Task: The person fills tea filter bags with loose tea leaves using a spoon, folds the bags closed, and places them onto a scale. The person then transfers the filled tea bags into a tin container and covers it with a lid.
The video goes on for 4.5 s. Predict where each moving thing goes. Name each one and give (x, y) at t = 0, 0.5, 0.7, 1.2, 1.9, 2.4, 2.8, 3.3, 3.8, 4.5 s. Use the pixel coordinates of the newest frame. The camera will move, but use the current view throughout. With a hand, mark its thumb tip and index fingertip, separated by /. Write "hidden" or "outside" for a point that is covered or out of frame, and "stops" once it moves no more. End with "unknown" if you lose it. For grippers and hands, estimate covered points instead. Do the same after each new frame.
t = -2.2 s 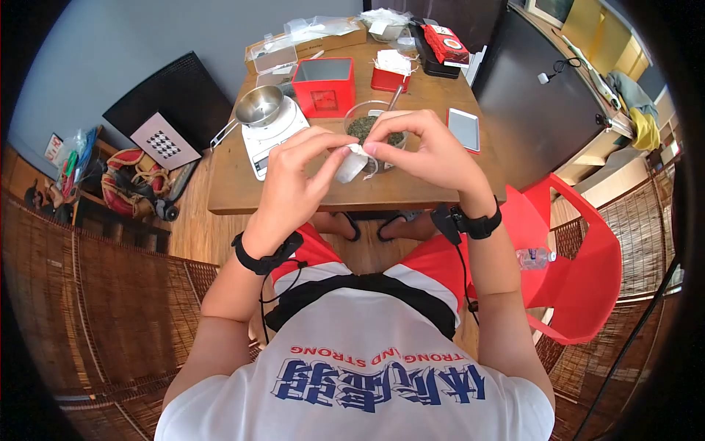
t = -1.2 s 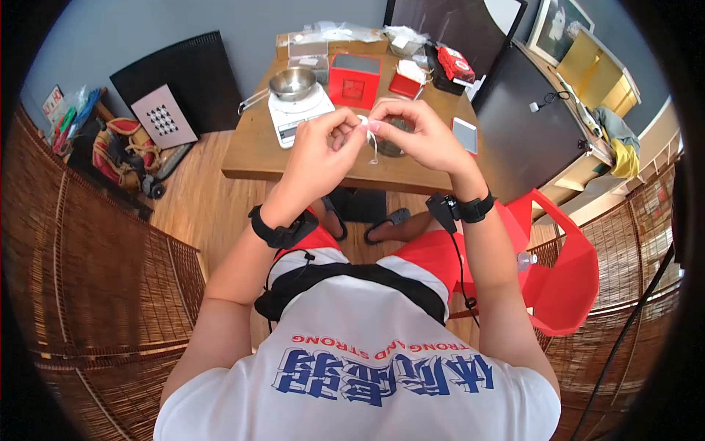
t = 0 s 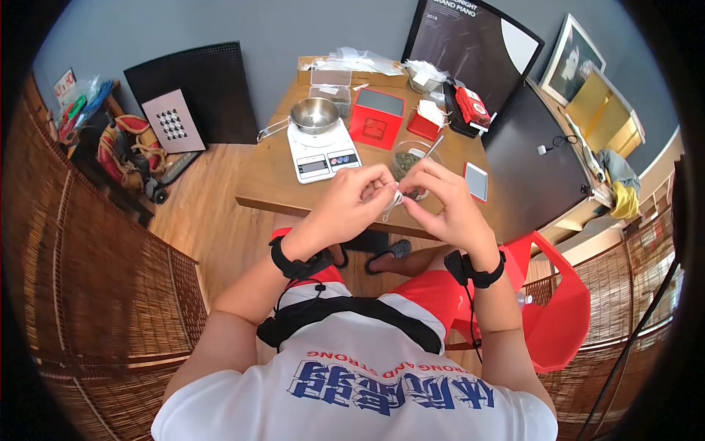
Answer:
white drawstring tea filter bag: (394, 198) (395, 199) (402, 182) (405, 189) (412, 209) (424, 232) (408, 235) (387, 214) (398, 201) (368, 137)
left hand: (391, 186)/(386, 192) (392, 198)/(385, 200) (395, 180)/(391, 182) (400, 189)/(398, 185) (408, 199)/(405, 193) (428, 208)/(422, 207) (412, 231)/(403, 216) (398, 215)/(386, 207) (396, 207)/(393, 198) (389, 134)/(386, 125)
right hand: (408, 200)/(408, 190) (408, 212)/(408, 203) (412, 198)/(415, 187) (413, 197)/(413, 186) (415, 203)/(416, 198) (421, 220)/(428, 220) (421, 222)/(424, 228) (404, 209)/(407, 208) (404, 187)/(413, 196) (434, 139)/(438, 143)

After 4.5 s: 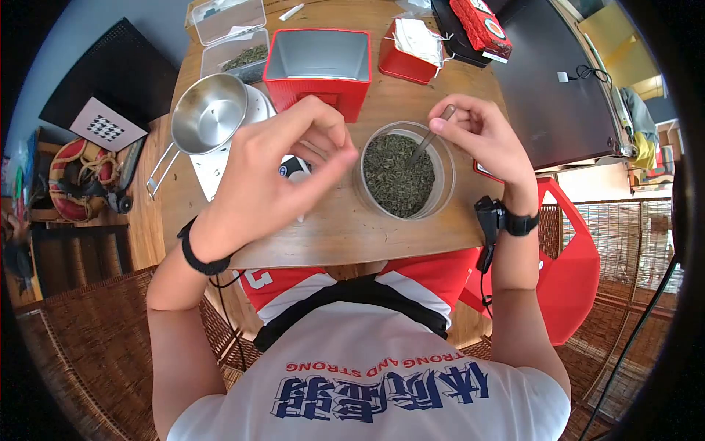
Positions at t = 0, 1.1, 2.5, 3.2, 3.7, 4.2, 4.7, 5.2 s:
white drawstring tea filter bag: (300, 182) (312, 139) (389, 171) (391, 180) (390, 180) (385, 178) stops
translucent gray plastic spoon: (428, 138) (424, 143) (432, 138) (463, 136) (477, 142) (459, 143) (463, 147) (468, 152)
left hand: (345, 155)/(334, 141) (323, 137)/(331, 126) (399, 178)/(389, 158) (400, 207)/(388, 160) (392, 202)/(381, 161) (386, 203)/(383, 159) (389, 197)/(382, 162) (385, 197)/(383, 164)
right hand: (437, 116)/(443, 118) (418, 117)/(422, 123) (440, 78)/(436, 106) (494, 67)/(480, 87) (528, 87)/(508, 97) (538, 108)/(509, 104) (543, 109)/(515, 107) (555, 121)/(525, 111)

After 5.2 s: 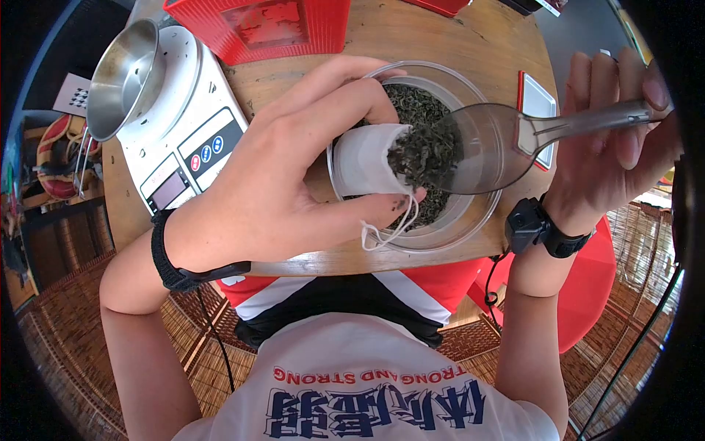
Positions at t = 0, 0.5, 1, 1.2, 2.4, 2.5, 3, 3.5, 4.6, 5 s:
translucent gray plastic spoon: (534, 132) (465, 103) (460, 107) (478, 95) (500, 166) (494, 196) (497, 97) (493, 183) (460, 90) (476, 96)
left hand: (375, 194)/(372, 135) (379, 192)/(369, 147) (383, 194)/(372, 147) (382, 193)/(375, 148) (380, 196)/(377, 144) (381, 193)/(378, 144) (382, 196)/(376, 144) (381, 195)/(373, 146) (377, 189)/(373, 144) (389, 189)/(373, 143)

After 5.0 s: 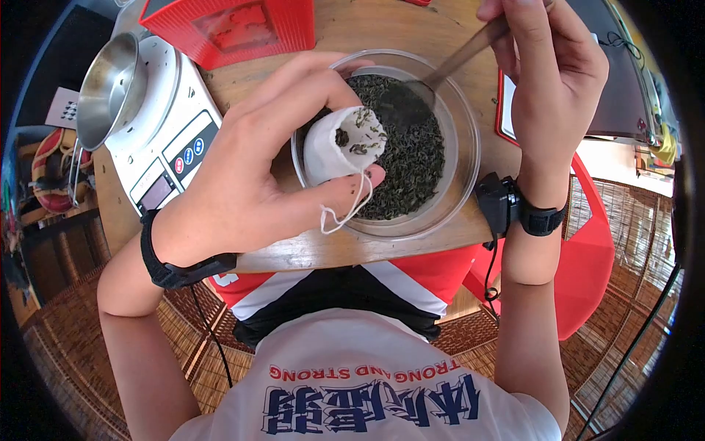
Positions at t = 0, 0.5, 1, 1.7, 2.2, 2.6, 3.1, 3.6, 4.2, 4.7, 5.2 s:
translucent gray plastic spoon: (438, 76) (420, 95) (464, 90) (498, 92) (500, 98) (510, 72) (424, 96) (424, 105) (439, 110) (473, 84) (481, 110)
left hand: (358, 177)/(340, 132) (353, 182)/(338, 137) (352, 177)/(340, 135) (345, 189)/(351, 119) (345, 188)/(345, 123) (345, 187)/(340, 134) (357, 189)/(347, 132) (358, 187)/(344, 131) (353, 186)/(346, 132) (350, 187)/(343, 125) (352, 192)/(348, 129)
right hand: outside/(485, 26) (427, 11)/(425, 55) outside/(475, 15) unknown

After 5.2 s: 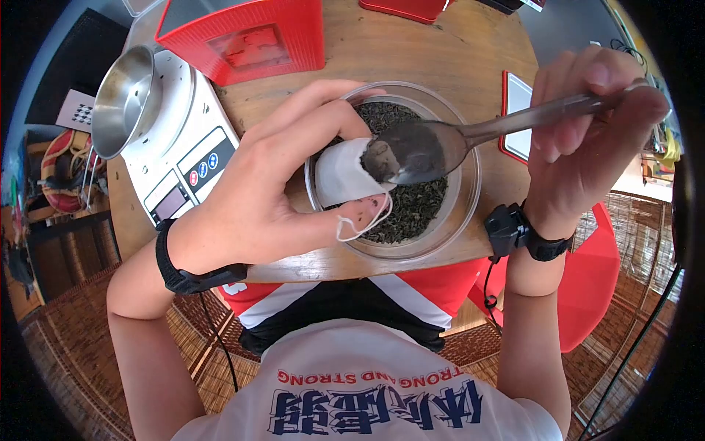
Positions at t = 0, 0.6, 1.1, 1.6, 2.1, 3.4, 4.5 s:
white drawstring tea filter bag: (352, 171) (356, 169) (356, 170) (357, 171) (355, 171) (339, 179) (317, 221)
translucent gray plastic spoon: (479, 132) (430, 118) (429, 127) (482, 102) (484, 121) (444, 96) (360, 129)
left hand: (359, 208)/(356, 149) (366, 206)/(356, 152) (365, 206)/(356, 152) (360, 209)/(354, 154) (354, 212)/(359, 141) (353, 196)/(359, 146) (345, 169)/(335, 151)
right hand: (661, 133)/(584, 81) (443, 35)/(435, 80) (440, 25)/(431, 76) (540, 2)/(513, 31) (662, 128)/(600, 83) (455, 36)/outside (420, 197)/(426, 197)

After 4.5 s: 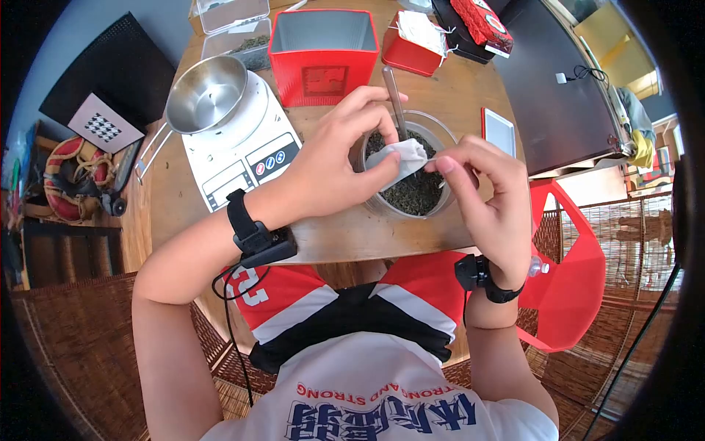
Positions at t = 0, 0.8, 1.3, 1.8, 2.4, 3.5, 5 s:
white drawstring tea filter bag: (399, 159) (395, 157) (376, 122) (201, 84) (226, 76) stops
white drawstring tea filter bag: hidden hidden hidden hidden (432, 29) (395, 142) (394, 138)
left hand: (396, 153)/(390, 142) (402, 147)/(408, 140) (370, 101)/(378, 96) (203, 57)/(194, 65) (381, 113)/(361, 109) (398, 166)/(406, 117) (401, 172)/(393, 125)
right hand: (440, 162)/(442, 165) (468, 115)/(473, 131) (464, 32)/(457, 49) (462, 41)/(459, 45) (447, 53)/(441, 47) (430, 138)/(409, 127) (420, 158)/(426, 131)

